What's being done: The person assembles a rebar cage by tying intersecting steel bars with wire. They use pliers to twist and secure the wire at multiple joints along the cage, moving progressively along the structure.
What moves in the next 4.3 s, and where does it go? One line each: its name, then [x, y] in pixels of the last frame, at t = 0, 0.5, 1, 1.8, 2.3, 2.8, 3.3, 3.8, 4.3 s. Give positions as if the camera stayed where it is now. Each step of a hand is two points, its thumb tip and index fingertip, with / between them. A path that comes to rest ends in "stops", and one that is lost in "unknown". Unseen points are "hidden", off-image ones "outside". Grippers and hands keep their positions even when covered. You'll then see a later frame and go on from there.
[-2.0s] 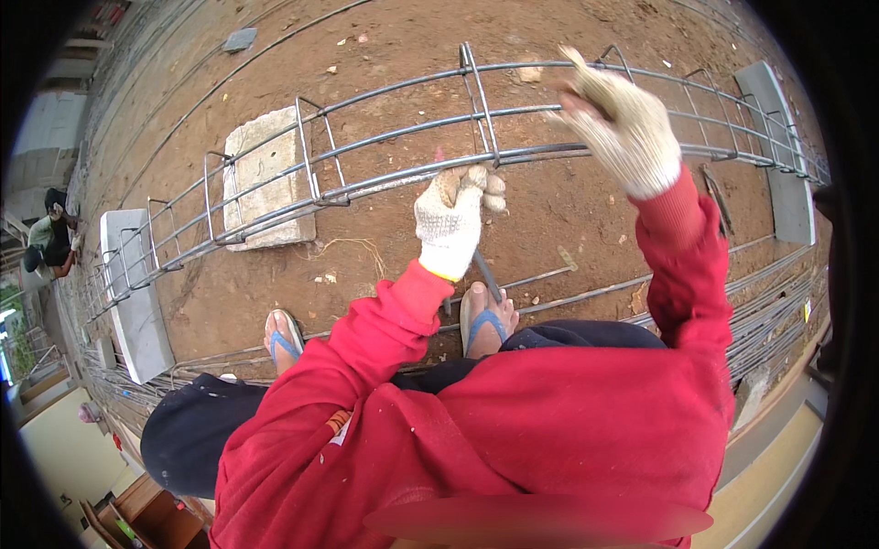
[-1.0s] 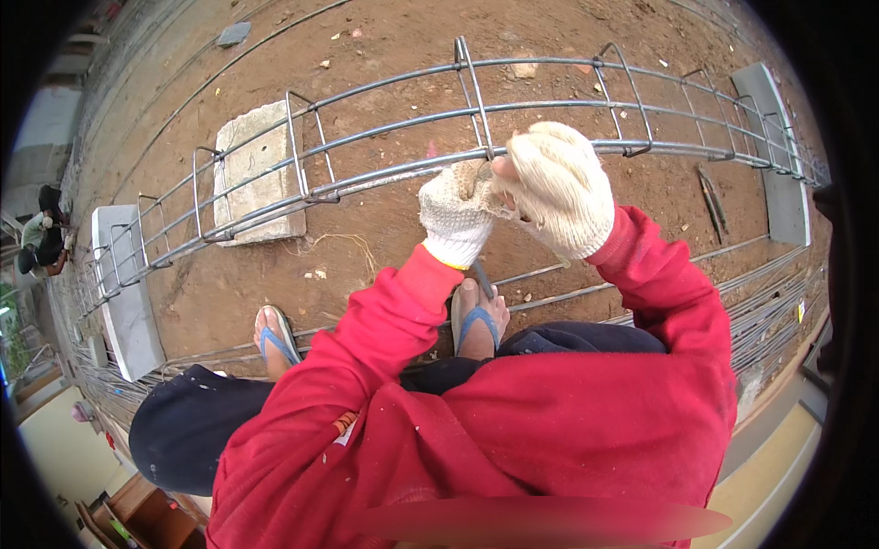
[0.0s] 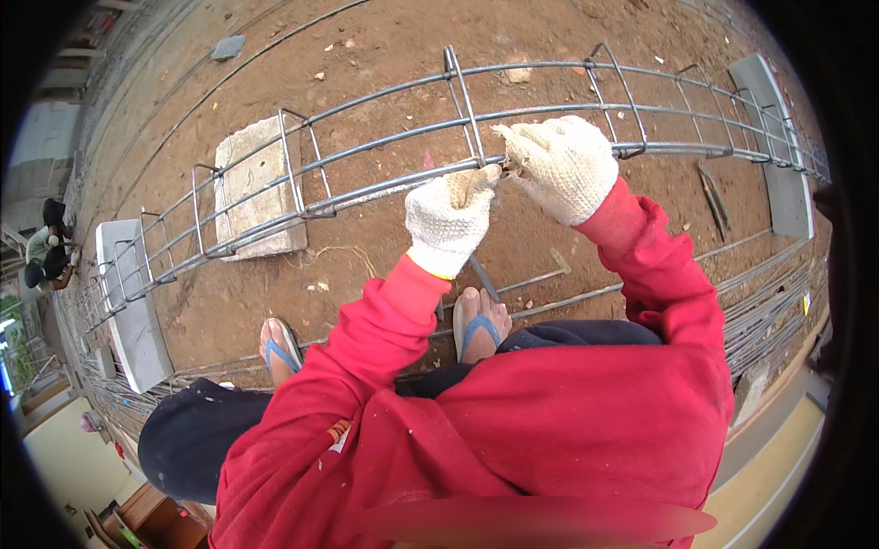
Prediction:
thin tie wire: [503, 167] [492, 163] [492, 158] [492, 156] [489, 156] [489, 161] [483, 167] [472, 181] [475, 146]
left hand: [485, 186]/[490, 171] [486, 184]/[492, 168] [491, 188]/[495, 175] [491, 185]/[494, 172] [489, 185]/[493, 173] [491, 184]/[489, 171] [441, 77]/[456, 73] [441, 218]/[456, 180] [482, 132]/[474, 120]
right hand: [515, 170]/[503, 132] [507, 127]/[492, 106] [497, 132]/[500, 126] [500, 130]/[493, 85] [493, 139]/[494, 134] [501, 163]/[486, 140] [504, 200]/[494, 174] [520, 186]/[515, 153] [501, 193]/[489, 157]

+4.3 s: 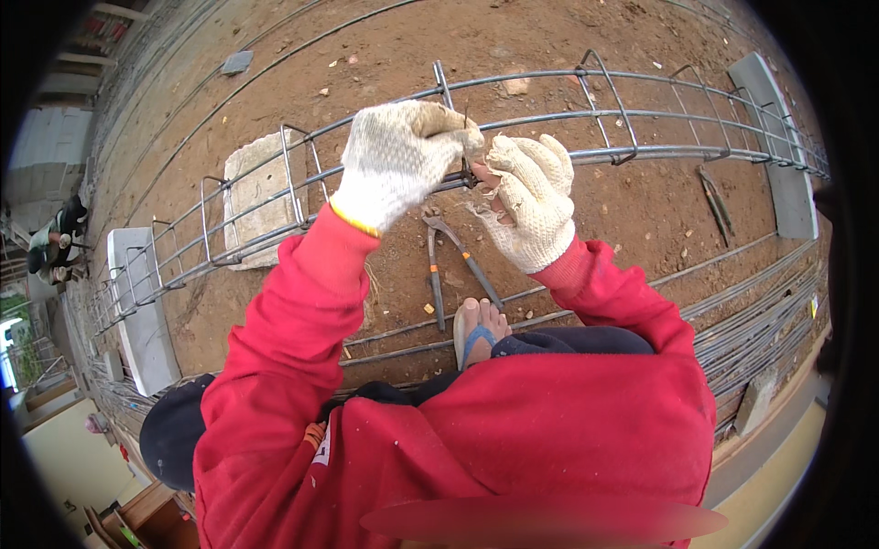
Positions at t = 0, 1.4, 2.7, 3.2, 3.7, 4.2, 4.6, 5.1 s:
steel pliers with orange and gray handles: [449, 258] [449, 258] [449, 258] [457, 256] [594, 259] [550, 224] [561, 228] [591, 200]
thin tie wire: [467, 158] [480, 173] [309, 223] stops
left hand: [471, 144]/[463, 133] [461, 181]/[463, 163] [424, 288]/[403, 283] [450, 274]/[433, 269] [592, 271]/[612, 259] [530, 201]/[607, 205] [504, 190]/[612, 202] [535, 171]/[603, 163]
right hand: [494, 203]/[479, 168] [500, 187]/[499, 152] [491, 280]/[505, 271] [471, 282]/[486, 266] [634, 321]/[643, 274] [601, 284]/[605, 216] [604, 287]/[613, 211] [645, 250]/[599, 91]

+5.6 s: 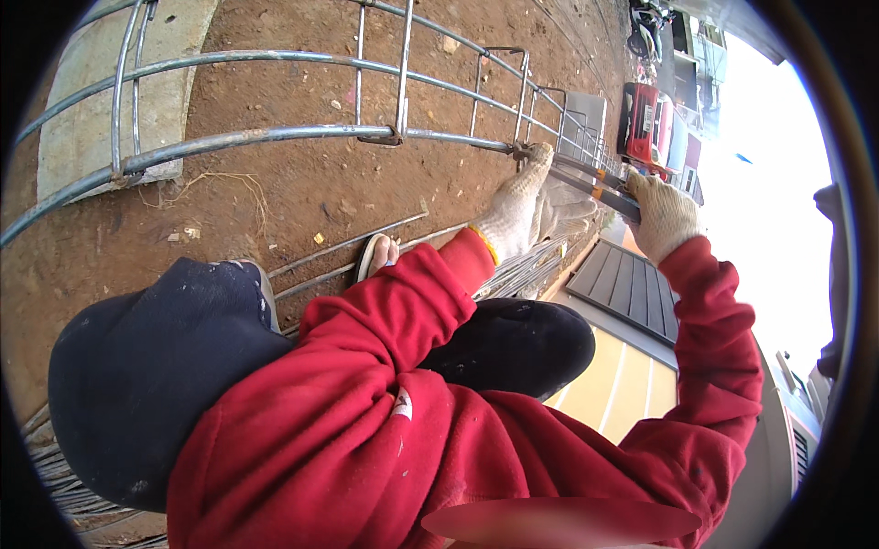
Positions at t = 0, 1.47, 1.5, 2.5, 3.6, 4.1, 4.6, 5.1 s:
steel pliers with orange and gray handles: [585, 178] [598, 187] [598, 183] [577, 201] [493, 211] [445, 188] [458, 196] [458, 196]
left hand: [535, 152]/[573, 167] [544, 134]/[564, 134] [545, 133]/[563, 136] [541, 140]/[545, 151] [485, 195]/[482, 190] [423, 163]/[424, 169] [446, 180]/[447, 180] [433, 178]/[423, 180]
right hand: [631, 210]/[631, 186] [631, 222]/[633, 172] [632, 207]/[632, 155] [613, 244]/[612, 243] [502, 231]/[507, 222] [472, 188]/[475, 175] [462, 175]/[451, 157] [428, 177]/[417, 172]

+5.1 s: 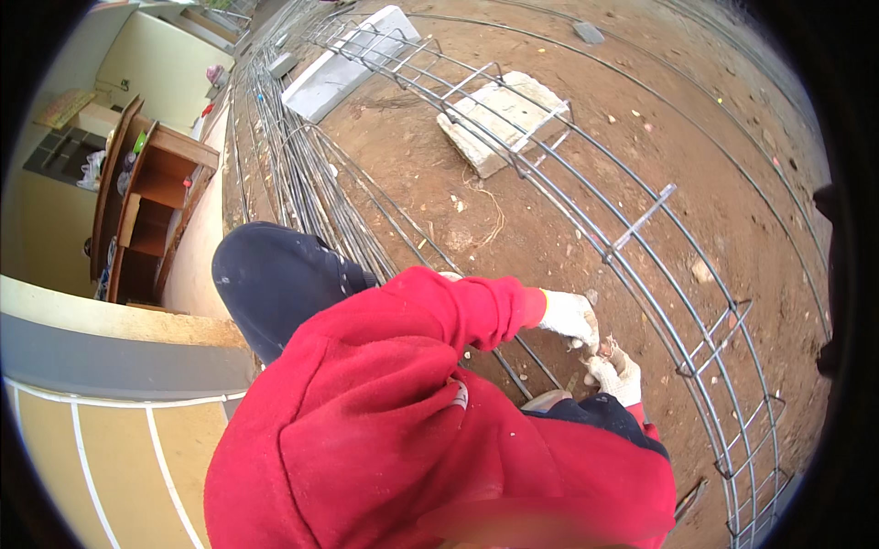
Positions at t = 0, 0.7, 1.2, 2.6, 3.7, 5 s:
thin tie wire: hidden [380, 103] [403, 100] [431, 188] [431, 230] [518, 232]
left hand: [593, 345]/[589, 351] [408, 102]/[408, 104] [430, 92]/[432, 91] [423, 197]/[423, 189] [400, 202]/[400, 198] [487, 238]/[492, 234]
right hand: [597, 360]/[596, 352] [651, 527]/[672, 513] outside [484, 238]/[479, 220] [477, 260]/[482, 258] [561, 244]/[563, 239]

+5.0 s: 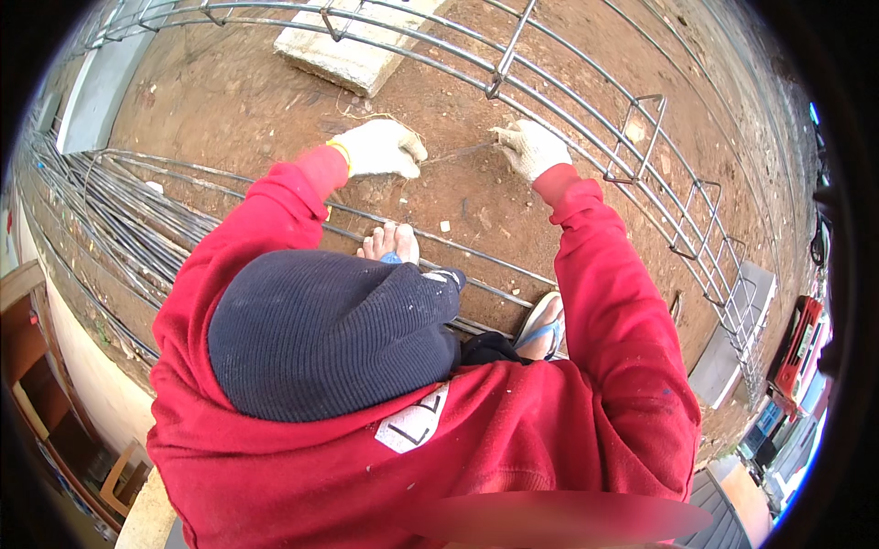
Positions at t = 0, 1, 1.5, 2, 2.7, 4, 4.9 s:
thin tie wire: [457, 152] [457, 166] [478, 151] [467, 140] [456, 137] [454, 149] [459, 150]
left hand: [416, 172]/[414, 162] [423, 147]/[425, 135] [426, 155]/[442, 166] [413, 152]/[411, 152] [418, 143]/[429, 128] [421, 138]/[418, 133] [433, 155]/[428, 152]
right hand: [499, 145]/[496, 138] [506, 177]/[499, 166] [520, 164]/[513, 150] [518, 161]/[519, 153] [486, 164]/[483, 146] [493, 176]/[481, 151] [490, 171]/[479, 146]

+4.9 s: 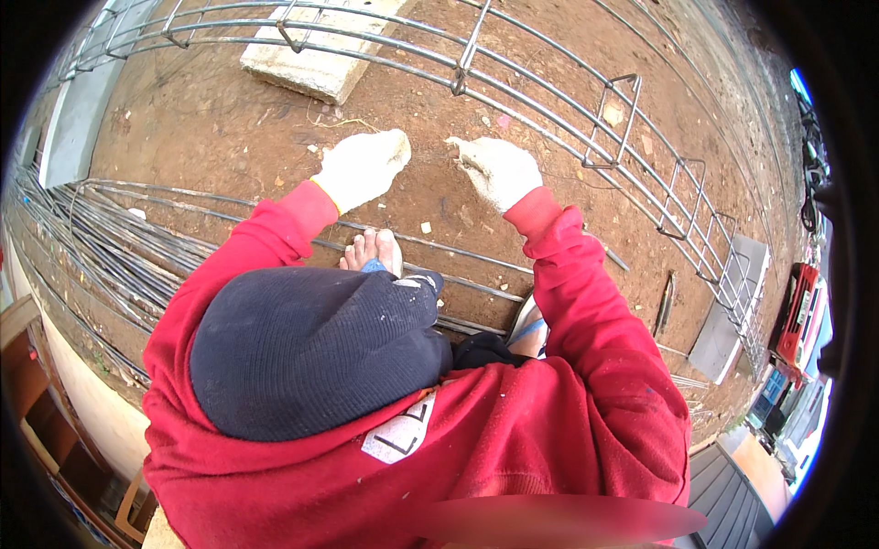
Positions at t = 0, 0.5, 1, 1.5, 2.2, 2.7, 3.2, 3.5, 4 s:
thin tie wire: [433, 150] [426, 163] [440, 145] [423, 175] [440, 175] [444, 166] [449, 211] [439, 209] [471, 234]
left hand: [406, 157]/[402, 154] [410, 172]/[409, 179] [412, 149]/[414, 154] [410, 172]/[410, 166] [422, 177]/[427, 182] [388, 176]/[377, 169] [445, 221]/[436, 228] [360, 229]/[363, 226] [350, 250]/[367, 222]
right hand: [466, 168]/[453, 144] [454, 169]/[441, 152] [458, 166]/[470, 138] [430, 177]/[430, 176] [460, 159]/[456, 158] [509, 147]/[505, 147] [467, 187]/[462, 190] [510, 165]/[510, 169] [556, 240]/[551, 234]

